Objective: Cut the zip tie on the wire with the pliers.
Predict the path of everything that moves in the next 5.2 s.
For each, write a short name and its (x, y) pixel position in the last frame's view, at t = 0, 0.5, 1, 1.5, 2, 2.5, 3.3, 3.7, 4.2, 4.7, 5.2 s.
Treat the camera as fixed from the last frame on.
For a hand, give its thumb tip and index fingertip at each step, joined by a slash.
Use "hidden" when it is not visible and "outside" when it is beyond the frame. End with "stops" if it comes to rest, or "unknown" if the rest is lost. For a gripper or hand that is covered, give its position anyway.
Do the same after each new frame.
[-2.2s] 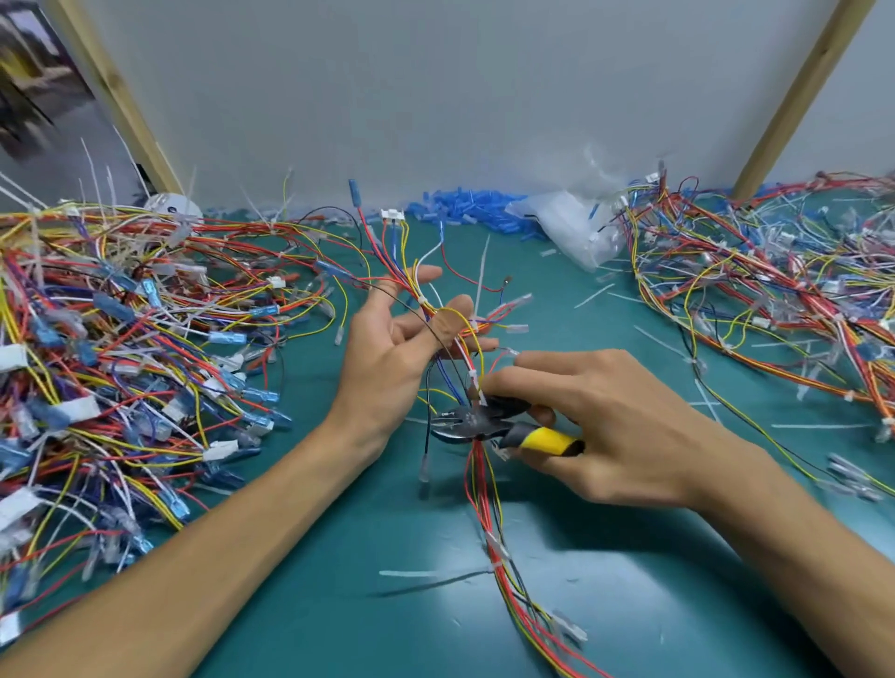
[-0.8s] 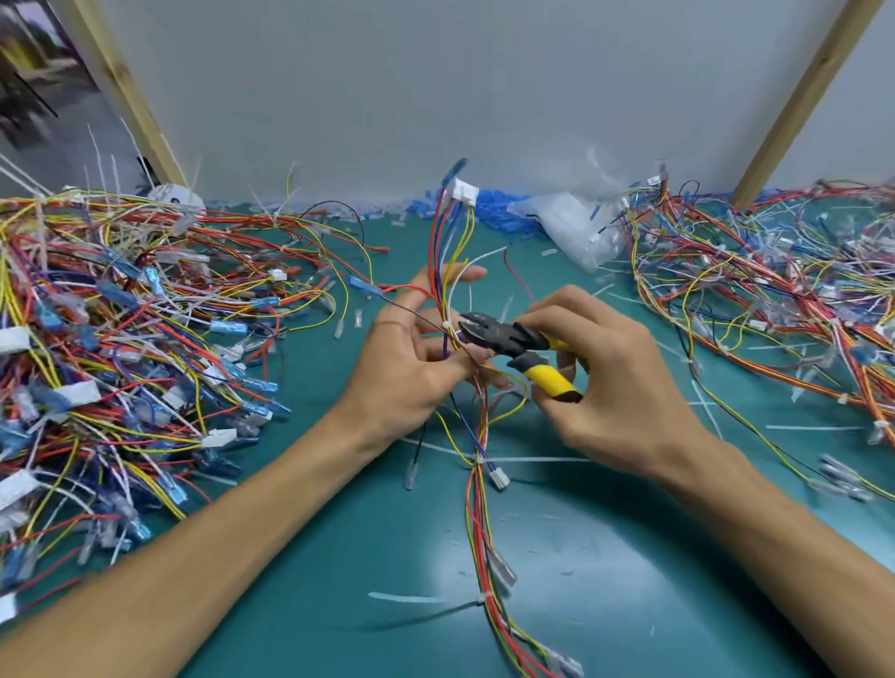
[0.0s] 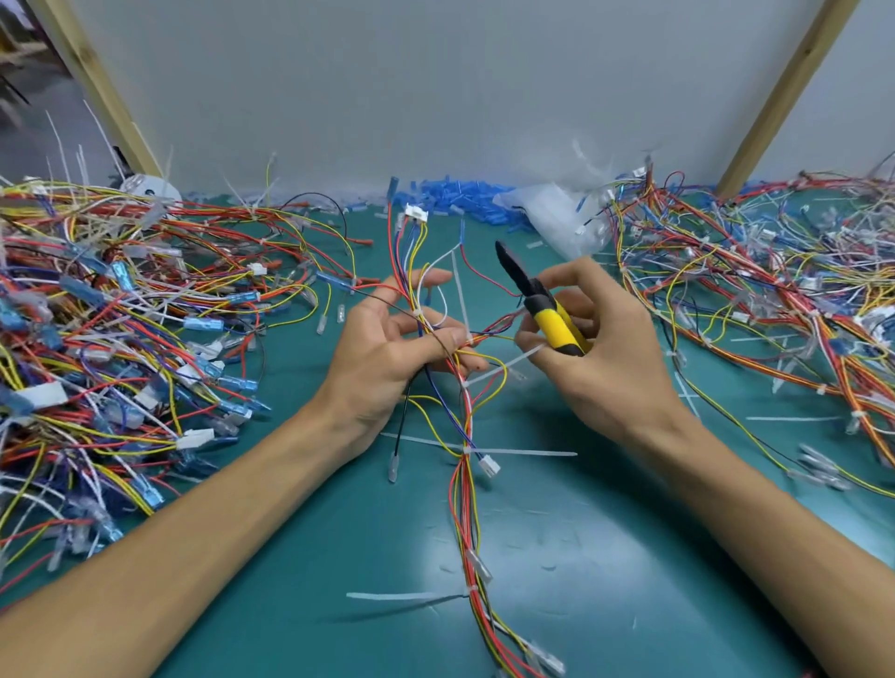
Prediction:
yellow and black cutting pliers: (545, 312) (590, 284) (545, 332) (530, 333) (544, 317) (578, 295) (558, 318) (588, 296) (547, 337) (539, 346) (533, 350)
multicolored wire harness with zip ties: (466, 445) (468, 448) (465, 449) (466, 460) (466, 475) (452, 467) (446, 445) (461, 421) (457, 423) (454, 423) (462, 425)
left hand: (458, 336)/(447, 281) (462, 340)/(447, 279) (463, 339)/(448, 284) (474, 351)/(461, 292) (485, 370)/(483, 305) (475, 365)/(477, 306) (465, 344)/(458, 296) (460, 323)/(435, 263) (470, 329)/(441, 262) (463, 328)/(439, 270) (471, 328)/(441, 261)
right hand: (525, 336)/(533, 298) (529, 305)/(575, 283) (510, 342)/(531, 314) (514, 344)/(527, 316) (543, 341)/(544, 303) (540, 334)/(557, 317) (532, 356)/(546, 329) (556, 306)/(576, 290) (545, 352)/(540, 324) (538, 359)/(537, 333) (530, 362)/(531, 343)

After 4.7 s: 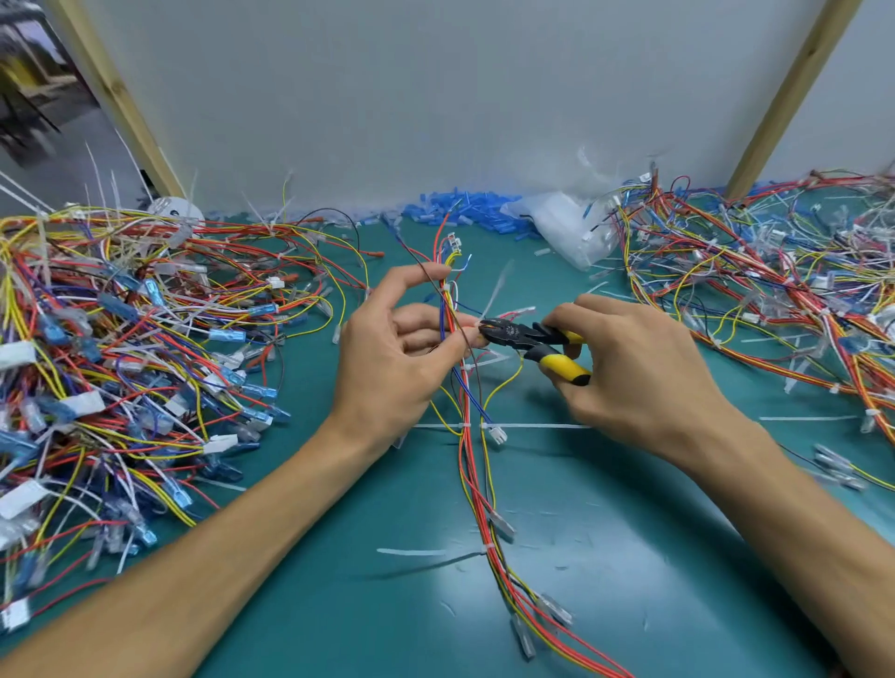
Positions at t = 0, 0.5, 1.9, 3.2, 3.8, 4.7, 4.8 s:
yellow and black cutting pliers: (547, 350) (542, 354) (542, 350) (529, 360) (527, 361) (520, 367) (519, 369)
multicolored wire harness with zip ties: (466, 426) (473, 427) (455, 426) (435, 447) (429, 439) (425, 446) (433, 446)
left hand: (472, 333)/(448, 278) (480, 334)/(449, 270) (470, 315)/(472, 323) (455, 353)/(443, 347) (481, 338)/(490, 337) (473, 349)/(465, 354) (475, 348)/(462, 359)
right hand: (546, 363)/(545, 337) (538, 366)/(540, 347) (526, 372)/(540, 368) (503, 388)/(532, 355) (498, 388)/(530, 363) (488, 395)/(515, 382) (486, 393)/(509, 386)

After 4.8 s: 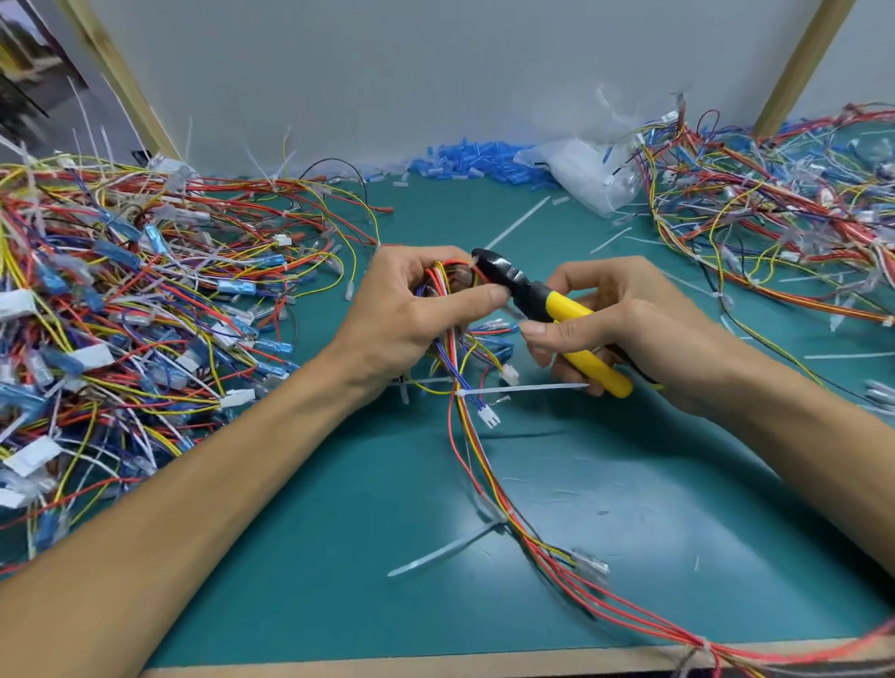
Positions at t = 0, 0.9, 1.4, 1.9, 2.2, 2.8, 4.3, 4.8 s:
yellow and black cutting pliers: (551, 308) (545, 307) (550, 311) (546, 327) (552, 330) (556, 330) (551, 328) (555, 335)
multicolored wire harness with zip ties: (460, 394) (462, 406) (459, 422) (461, 430) (462, 426) (459, 435) (474, 439) (474, 442)
left hand: (501, 289)/(487, 302) (489, 291)/(446, 320) (497, 325)/(446, 342) (504, 340)/(454, 336) (503, 342)/(448, 338) (501, 345)/(454, 351) (508, 340)/(457, 358) (511, 340)/(458, 359)
right hand: (518, 333)/(539, 328) (510, 339)/(545, 315) (514, 343)/(541, 310) (507, 364)/(567, 364) (524, 374)/(556, 362) (554, 387)/(550, 376) (520, 338)/(554, 347) (524, 349)/(564, 354)

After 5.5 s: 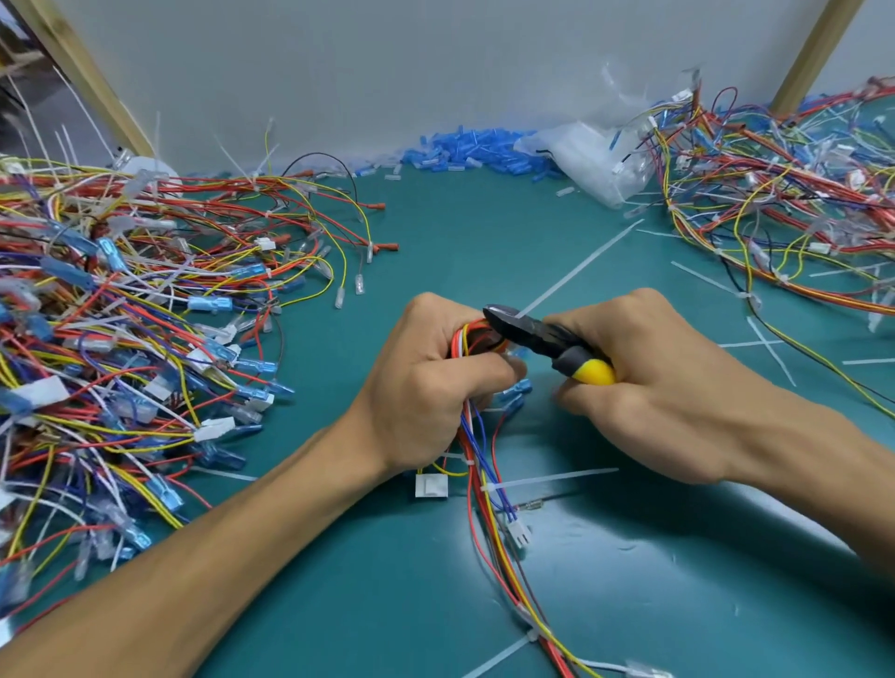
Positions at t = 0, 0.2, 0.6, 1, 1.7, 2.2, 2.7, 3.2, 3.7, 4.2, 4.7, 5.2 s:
yellow and black cutting pliers: (576, 359) (577, 363) (576, 355) (573, 369) (575, 365) (572, 347) (571, 342) (575, 356) (577, 345) (742, 181) (649, 249) (605, 298)
multicolored wire harness with zip ties: (478, 484) (479, 485) (484, 476) (480, 481) (476, 480) (477, 477) (476, 471) (475, 475) (477, 470) (470, 451) (473, 450) (502, 389)
left hand: (521, 366)/(459, 378) (520, 377)/(459, 384) (513, 360)/(459, 376) (514, 366)/(460, 381) (518, 360)/(462, 379) (520, 353)/(471, 381) (518, 350)/(457, 374) (515, 356)/(456, 382) (520, 350)/(454, 376) (505, 331)/(453, 370) (511, 323)/(458, 361) (443, 227)/(465, 252)
right hand: (573, 388)/(591, 371) (592, 396)/(596, 370) (589, 389)/(587, 366) (602, 394)/(592, 365) (599, 389)/(607, 371) (588, 366)/(561, 322) (586, 364)/(574, 337) (606, 389)/(608, 360) (606, 377)/(617, 353) (687, 251)/(728, 246) (648, 323)/(573, 270) (557, 341)/(531, 348)

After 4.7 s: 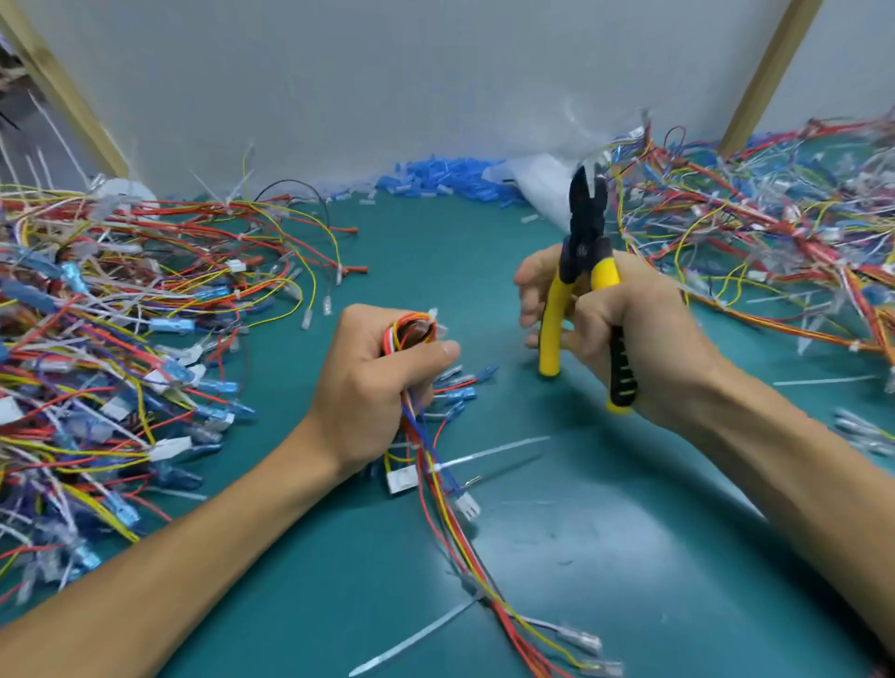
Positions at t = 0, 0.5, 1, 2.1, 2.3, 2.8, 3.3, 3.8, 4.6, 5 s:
yellow and black cutting pliers: (586, 278) (545, 323) (577, 292) (555, 320) (576, 307) (606, 281) (566, 331) (577, 320) (583, 323) (573, 334)
multicolored wire harness with zip ties: (427, 467) (455, 408) (440, 425) (453, 419) (440, 411) (449, 399) (464, 393) (461, 402) (459, 417) (457, 424)
left hand: (460, 345)/(408, 382) (394, 256)/(417, 278) (362, 257)/(366, 293) (473, 341)/(465, 277) (463, 333)/(455, 284) (456, 335)/(456, 282) (465, 330)/(453, 273) (469, 331)/(474, 260) (466, 341)/(476, 280) (466, 354)/(473, 307)
right hand: (586, 346)/(520, 295) (501, 363)/(480, 369) (523, 327)/(510, 321) (504, 325)/(518, 315) (532, 301)/(545, 291) (534, 281)/(558, 261) (501, 322)/(506, 319) (506, 329)/(532, 355) (508, 344)/(526, 357) (507, 358)/(517, 368)

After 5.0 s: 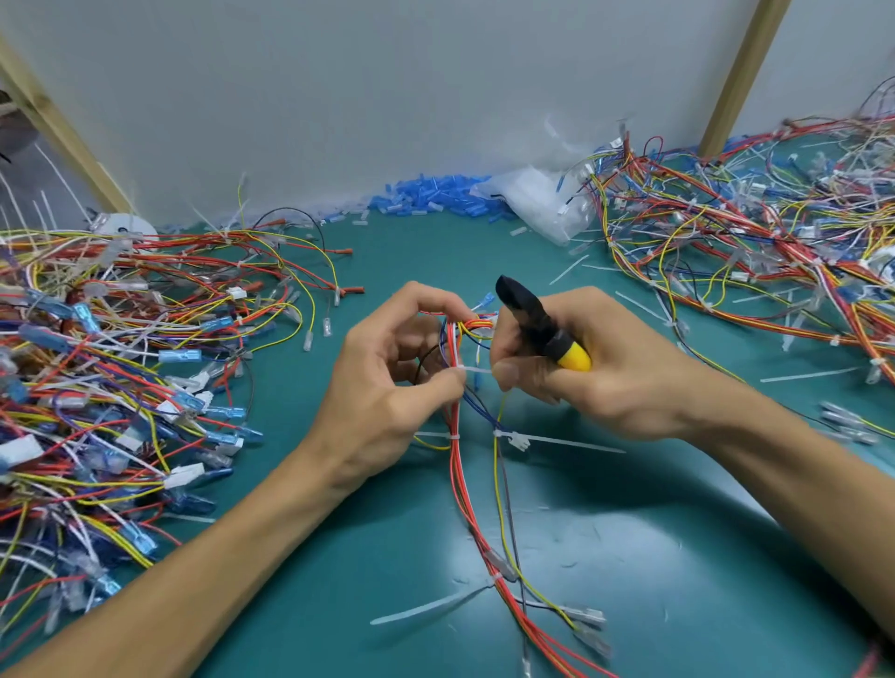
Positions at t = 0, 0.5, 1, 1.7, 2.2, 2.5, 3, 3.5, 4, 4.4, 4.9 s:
yellow and black cutting pliers: (562, 347) (564, 329) (581, 311) (587, 306) (586, 301) (536, 341) (522, 345) (525, 338) (528, 329) (522, 327) (520, 327)
multicolored wire harness with zip ties: (457, 438) (468, 425) (460, 419) (463, 420) (471, 397) (463, 372) (468, 377) (467, 375) (463, 389) (443, 402) (450, 403)
left hand: (462, 370)/(467, 325) (465, 358)/(451, 314) (445, 348)/(435, 308) (451, 347)/(426, 315) (436, 332)/(414, 293) (421, 314)/(385, 278) (422, 318)/(396, 279) (426, 317)/(399, 277) (454, 329)/(448, 289) (440, 328)/(429, 313) (436, 313)/(425, 351)
right hand: (502, 373)/(511, 382) (494, 347)/(511, 360) (516, 319)/(538, 339) (518, 313)/(544, 330) (508, 312)/(550, 314) (497, 376)/(526, 344) (503, 371)/(533, 366) (511, 367)/(535, 367) (541, 373)/(531, 354) (532, 374)/(511, 348) (527, 375)/(505, 363)

